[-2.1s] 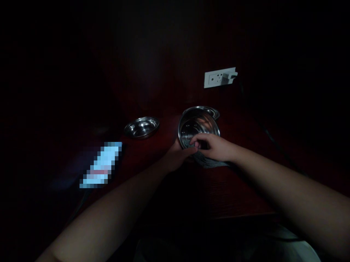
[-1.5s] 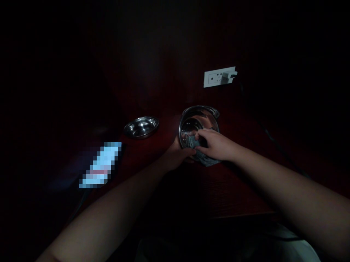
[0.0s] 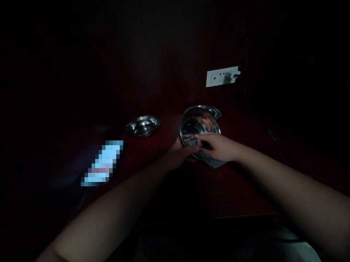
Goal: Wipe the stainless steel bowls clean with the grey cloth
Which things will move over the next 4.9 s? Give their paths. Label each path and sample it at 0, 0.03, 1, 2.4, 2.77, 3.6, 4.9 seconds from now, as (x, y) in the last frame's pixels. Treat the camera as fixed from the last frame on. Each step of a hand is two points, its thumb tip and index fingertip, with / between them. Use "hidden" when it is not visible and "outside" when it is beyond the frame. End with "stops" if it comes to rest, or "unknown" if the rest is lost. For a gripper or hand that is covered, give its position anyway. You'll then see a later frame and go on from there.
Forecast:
grey cloth: (206, 154) (206, 154) (202, 149) (206, 156) (207, 157) (199, 149) (197, 147)
left hand: (199, 148)/(193, 135) (200, 148)/(193, 135) (198, 149)/(194, 138) (190, 133)/(198, 140) (198, 144)/(194, 134) (195, 146)/(194, 134) (195, 145)/(194, 136)
right hand: (201, 149)/(200, 149) (201, 149)/(200, 149) (200, 145)/(199, 143) (197, 151)/(198, 152) (196, 150)/(197, 151) (196, 144)/(194, 140) (196, 148)/(193, 142)

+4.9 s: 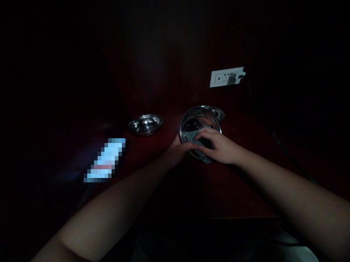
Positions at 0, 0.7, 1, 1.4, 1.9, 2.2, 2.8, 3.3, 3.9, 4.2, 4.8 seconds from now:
grey cloth: (199, 147) (201, 152) (201, 152) (203, 154) stops
right hand: (198, 148)/(195, 142) (198, 150)/(196, 148) (198, 150)/(197, 150) (199, 151)/(200, 152) (199, 151)/(200, 152) (199, 151)/(200, 152) (198, 151)/(199, 152) (198, 151)/(200, 152) (199, 151)/(200, 152) (198, 151)/(200, 152) (198, 151)/(197, 151)

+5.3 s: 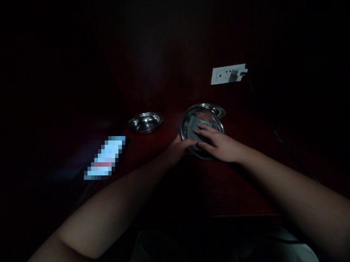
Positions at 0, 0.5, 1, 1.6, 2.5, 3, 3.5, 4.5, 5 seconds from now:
deep stainless steel bowl: (202, 132) (206, 135) (200, 129) (197, 127) (202, 127) (199, 129) (198, 127) (195, 122) (201, 124)
grey cloth: (199, 132) (200, 129) (193, 138) (196, 143) (196, 133) (202, 128) (195, 143) (201, 141) (197, 139)
left hand: (197, 141)/(195, 130) (200, 145)/(200, 131) (193, 138)/(195, 132) (190, 133)/(189, 127) (193, 135)/(199, 129) (191, 137)/(195, 131) unknown
right hand: (199, 144)/(193, 132) (199, 145)/(189, 131) (198, 157)/(185, 144) (199, 150)/(197, 152) (207, 147)/(187, 136) (205, 142)/(204, 142) (197, 157)/(193, 152) (207, 146)/(193, 144) (204, 148)/(188, 135)

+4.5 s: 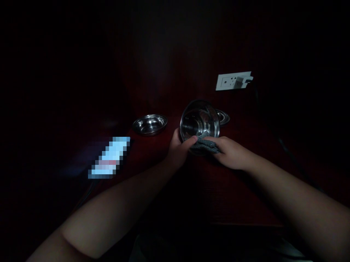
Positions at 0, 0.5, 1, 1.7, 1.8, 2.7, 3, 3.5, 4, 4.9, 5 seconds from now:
deep stainless steel bowl: (200, 127) (206, 129) (211, 135) (198, 127) (199, 127) (200, 126) (204, 130) (207, 131) (201, 125) stops
grey cloth: (205, 145) (202, 143) (207, 132) (201, 149) (201, 150) (207, 137) (209, 133) (204, 134) (202, 151) (203, 139) (204, 136)
left hand: (197, 137)/(190, 128) (199, 137)/(202, 135) (206, 150)/(202, 128) (188, 138)/(187, 129) (188, 138)/(188, 129) (191, 138)/(189, 127) (196, 140)/(193, 128) (197, 142)/(195, 127) (192, 138)/(190, 126) stops
right hand: (211, 151)/(197, 148) (208, 153)/(192, 138) (219, 148)/(198, 130) (208, 157)/(190, 147) (205, 158)/(189, 147) (215, 151)/(198, 136) (214, 148)/(201, 127) (215, 151)/(196, 129) (208, 158)/(189, 147) (212, 151)/(195, 138) (214, 149)/(198, 133)

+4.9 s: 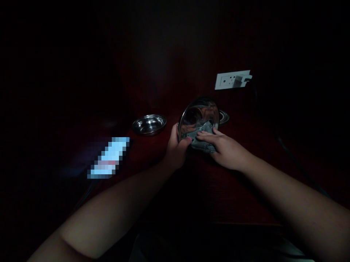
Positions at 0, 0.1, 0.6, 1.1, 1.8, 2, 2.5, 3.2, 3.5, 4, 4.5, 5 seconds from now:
deep stainless steel bowl: (199, 124) (199, 125) (206, 130) (204, 129) (198, 125) (196, 124) (196, 124) (198, 120) (200, 124) stops
grey cloth: (202, 138) (203, 136) (204, 133) (202, 151) (200, 146) (200, 142) (199, 144) (201, 143) (197, 140) (198, 145) (195, 139) (196, 141)
left hand: (192, 138)/(189, 124) (192, 138)/(188, 124) (197, 139)/(194, 125) (191, 137)/(191, 128) (187, 136)/(186, 127) (187, 135)/(186, 123) (185, 133)/(185, 127) (199, 137)/(193, 127) (194, 135)/(193, 127) (186, 130)/(190, 128) (193, 133)/(192, 128) (190, 132)/(191, 126)
right hand: (211, 151)/(194, 138) (213, 149)/(197, 132) (211, 148)/(196, 127) (202, 158)/(187, 144) (208, 153)/(192, 144) (210, 150)/(193, 142) (204, 152)/(190, 145) (203, 150)/(191, 135) (202, 152)/(190, 138) (198, 157)/(186, 143) (199, 157)/(187, 139) (200, 156)/(188, 146)

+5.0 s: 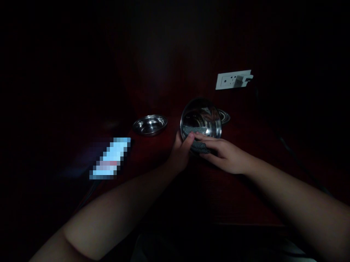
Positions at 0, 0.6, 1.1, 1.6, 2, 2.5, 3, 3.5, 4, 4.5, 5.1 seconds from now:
left hand: (192, 133)/(192, 127) (198, 139)/(192, 126) (197, 138)/(190, 126) (196, 137)/(190, 127) (196, 137)/(189, 127) (195, 136)/(189, 126) (194, 135)/(188, 127) (198, 136)/(191, 127) (199, 138)/(192, 127) (197, 137)/(191, 128) (198, 137)/(197, 132)
right hand: (202, 156)/(189, 146) (201, 160)/(188, 140) (201, 160)/(190, 144) (205, 152)/(203, 155) (206, 153)/(198, 152) (204, 156)/(192, 145) (203, 159)/(191, 140) (200, 159)/(190, 139) (199, 159)/(190, 142) (199, 160)/(192, 148) (200, 165)/(194, 148)

